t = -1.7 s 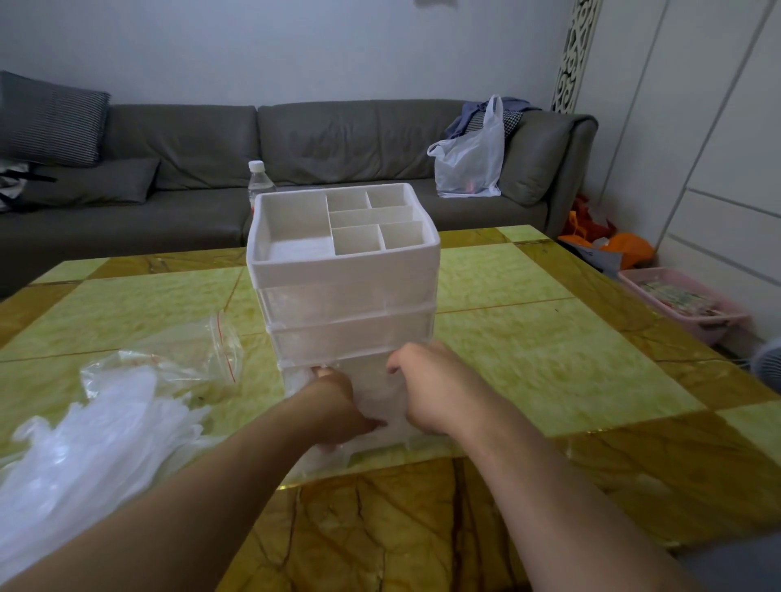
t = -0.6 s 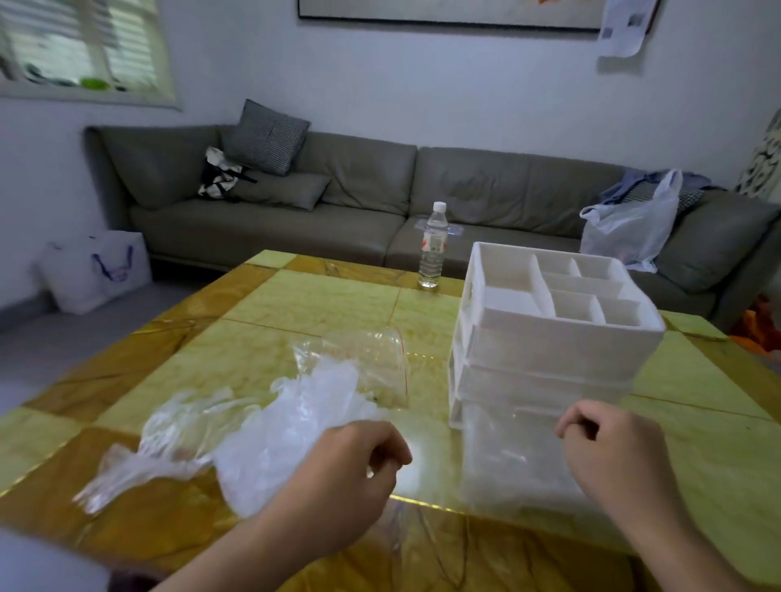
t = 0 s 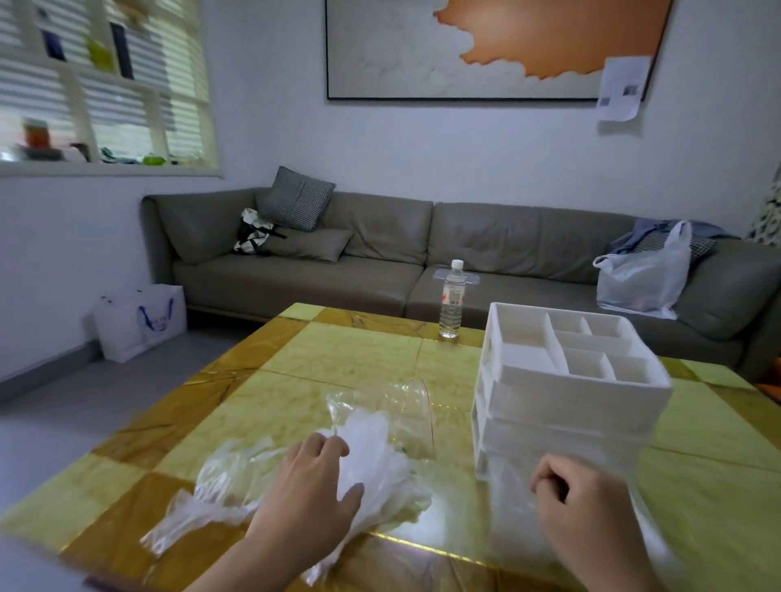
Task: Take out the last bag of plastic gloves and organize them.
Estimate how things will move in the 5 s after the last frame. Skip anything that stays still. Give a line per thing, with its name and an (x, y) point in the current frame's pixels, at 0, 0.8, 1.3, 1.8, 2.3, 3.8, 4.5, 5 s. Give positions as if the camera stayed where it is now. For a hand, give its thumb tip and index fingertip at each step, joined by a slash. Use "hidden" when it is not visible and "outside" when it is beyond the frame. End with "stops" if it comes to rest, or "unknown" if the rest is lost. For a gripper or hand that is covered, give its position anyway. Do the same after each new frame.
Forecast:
bunch of clear plastic gloves: (360, 470) (366, 466) (388, 460) (409, 430) (389, 443) (403, 474) (432, 456) (421, 469)
left hand: (368, 477)/(355, 439) (346, 437)/(343, 466) (371, 455)/(385, 460) (373, 447)/(390, 480) (396, 452)/(378, 483) (410, 472)/(423, 477) (392, 447)/(405, 450) (431, 470)/(442, 475)
right hand: (553, 489)/(546, 497) (513, 513)/(498, 521) (371, 509)/(388, 457) (449, 454)/(429, 470) (458, 460)/(427, 472) (415, 477)/(407, 475) (493, 447)/(495, 428) (445, 467)/(459, 470)

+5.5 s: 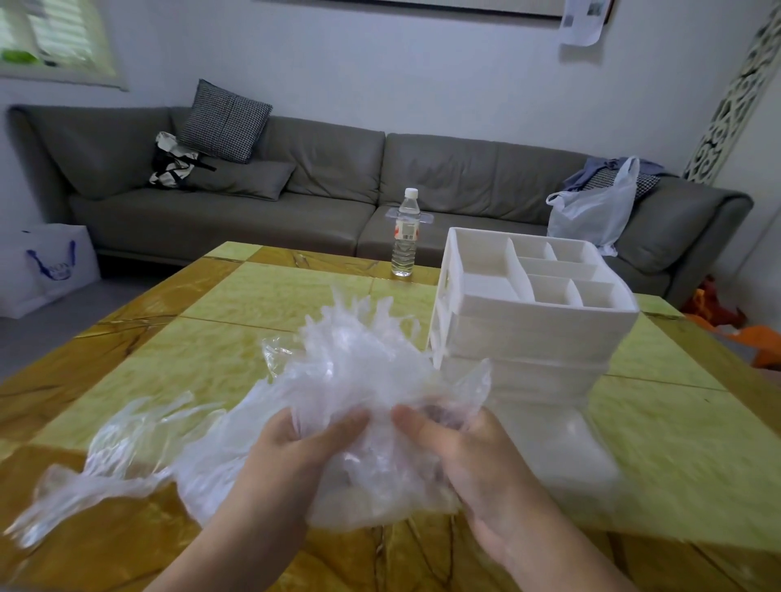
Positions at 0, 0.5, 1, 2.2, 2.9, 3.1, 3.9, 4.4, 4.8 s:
bunch of clear plastic gloves: (372, 409) (391, 406) (389, 412) (400, 440) (395, 461) (377, 450) (372, 381) (339, 388) (323, 364)
left hand: (365, 415)/(376, 410) (351, 381)/(367, 397) (417, 448)/(414, 422) (389, 452)/(389, 445) (394, 447)/(404, 443) (357, 421)/(364, 426) (399, 466)/(417, 440) (360, 410)/(363, 430) (311, 357)/(316, 352)
right hand: (385, 410)/(386, 422) (416, 414)/(419, 397) (378, 434)/(397, 407) (435, 423)/(427, 427) (417, 401)/(416, 419) (405, 386)/(419, 420) (403, 430)/(395, 369) (371, 522)/(340, 450) (447, 379)/(391, 465)

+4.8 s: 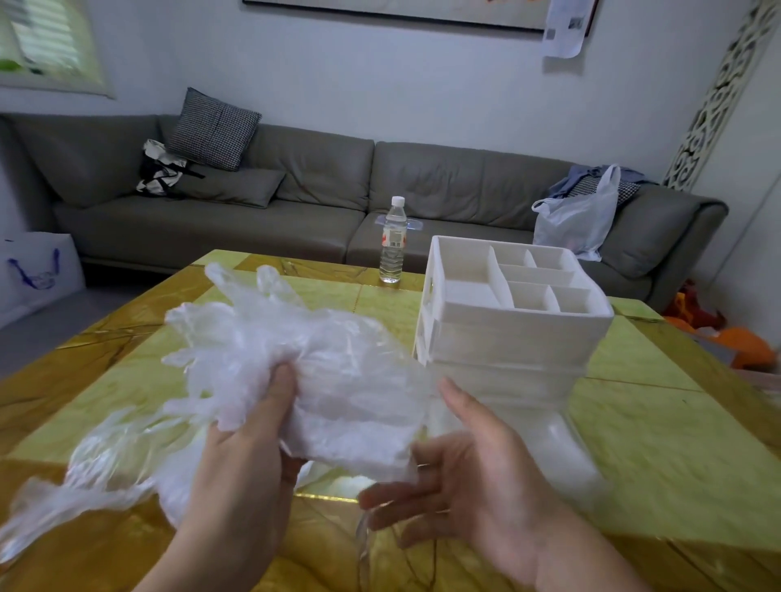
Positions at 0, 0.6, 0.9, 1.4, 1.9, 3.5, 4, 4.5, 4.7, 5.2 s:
bunch of clear plastic gloves: (305, 372) (370, 401) (464, 375) (517, 431) (515, 439) (502, 450) (500, 456) (501, 456) (502, 448) (518, 455)
left hand: (292, 366)/(298, 360) (350, 432)/(346, 434) (387, 423)/(371, 374) (507, 435)/(513, 406) (508, 465)/(480, 415) (490, 464)/(485, 438) (495, 463)/(480, 418) (489, 457)/(470, 441) (500, 454)/(475, 421) (491, 450)/(451, 402)
right hand: (425, 385)/(372, 471) (416, 424)/(413, 411) (508, 386)/(510, 372) (537, 423)/(529, 408) (533, 422)/(541, 421) (478, 466)/(493, 418) unknown

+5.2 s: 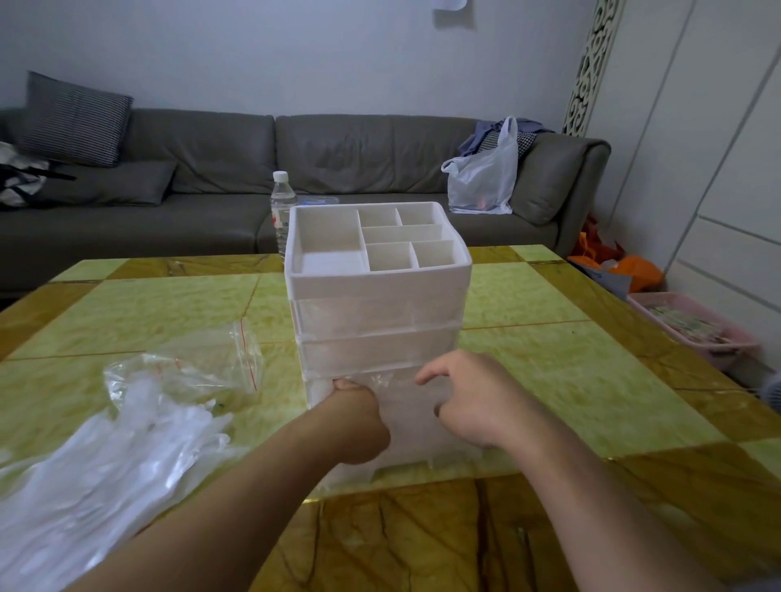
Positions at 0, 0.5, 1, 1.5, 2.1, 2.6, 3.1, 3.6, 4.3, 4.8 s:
bunch of clear plastic gloves: (403, 421) (378, 422) stops
stack of clear plastic gloves: (122, 470) (122, 470) (122, 470) (126, 470) (175, 431) (243, 451) (240, 415) (237, 385) (212, 408) (41, 358)
single clear plastic glove: hidden hidden hidden hidden outside outside outside outside outside (121, 512)
left hand: (376, 422)/(336, 381) (372, 430)/(366, 442) (333, 445)/(356, 406) (114, 509)/(93, 525) (122, 453)/(116, 481) (192, 478)/(197, 474) (151, 452)/(161, 460) (106, 424)/(131, 444) (134, 468)/(157, 462) (0, 416)/(0, 407)
right hand: (448, 406)/(410, 372) (434, 424)/(433, 433) (423, 390)/(425, 413) (327, 424)/(323, 436) (184, 483)/(186, 485) (242, 445)/(238, 468) (252, 403)/(237, 411) (238, 400)/(242, 414) (204, 408)/(205, 419) outside

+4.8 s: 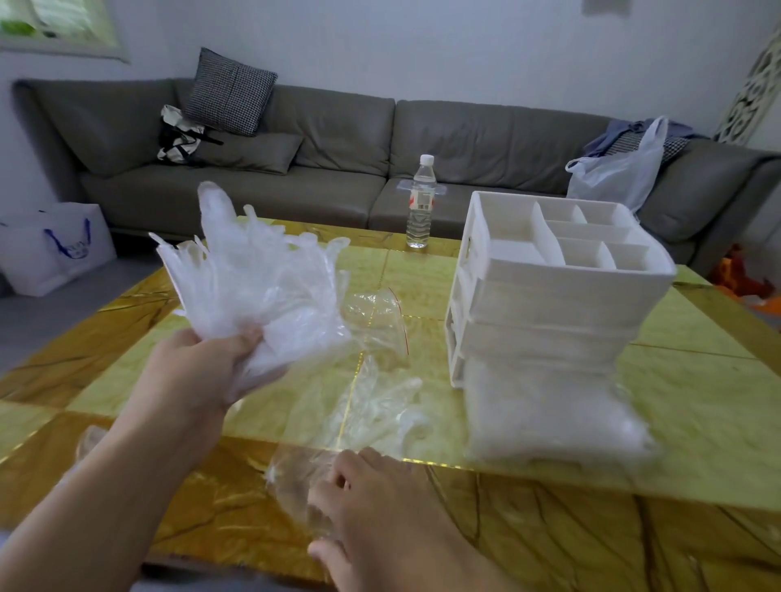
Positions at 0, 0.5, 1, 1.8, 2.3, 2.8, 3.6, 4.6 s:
stack of clear plastic gloves: (259, 293) (298, 344) (367, 387) (370, 389) (393, 356) (442, 373) (414, 332) (572, 362)
single clear plastic glove: (348, 433) (432, 356) (390, 342) hidden hidden hidden hidden hidden
left hand: (261, 334)/(261, 327) (287, 369)/(281, 362) (346, 380)/(375, 393) (384, 394)/(397, 397) (371, 362)/(386, 375) (353, 349)/(401, 363) (408, 378)/(404, 374) (510, 359)/(493, 357)
right hand: outside/(320, 533) (503, 348)/(487, 353) (396, 409)/(385, 412) (403, 460)/(372, 429) (447, 339)/(401, 363) (466, 371)/(465, 361) (442, 378)/(437, 366) (609, 367)/(623, 363)

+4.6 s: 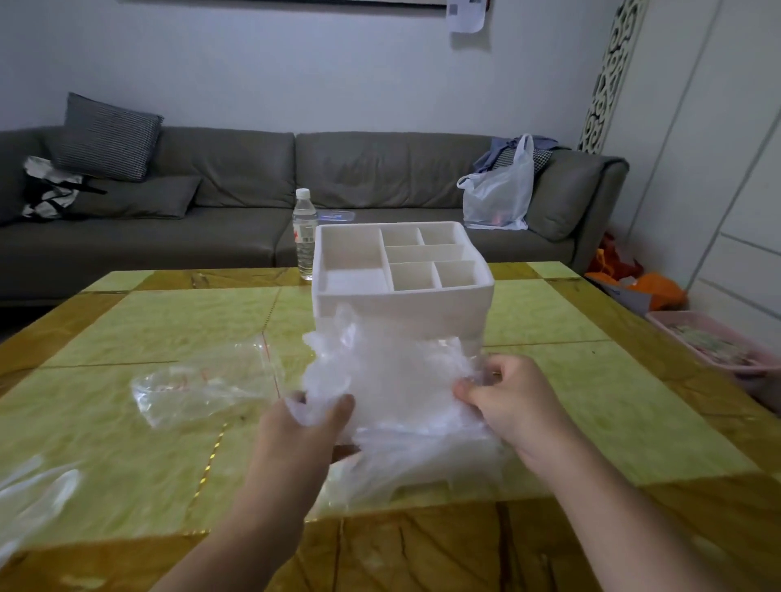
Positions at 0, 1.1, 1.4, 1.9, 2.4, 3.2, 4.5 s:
stack of clear plastic gloves: (397, 391) (414, 426) (415, 430) (398, 422) (407, 433) (406, 433) (410, 422)
left hand: (347, 395)/(337, 395) (406, 442)/(385, 415) (420, 440)/(381, 397) (420, 446)/(409, 414) (410, 450)/(387, 412) (436, 485)/(426, 448) (408, 436)/(384, 427)
right hand: (455, 381)/(462, 377) (476, 412)/(484, 423) (468, 413)/(475, 424) (427, 426)/(414, 440) (398, 459)/(411, 413) (399, 440)/(417, 393) (424, 442)/(430, 420)

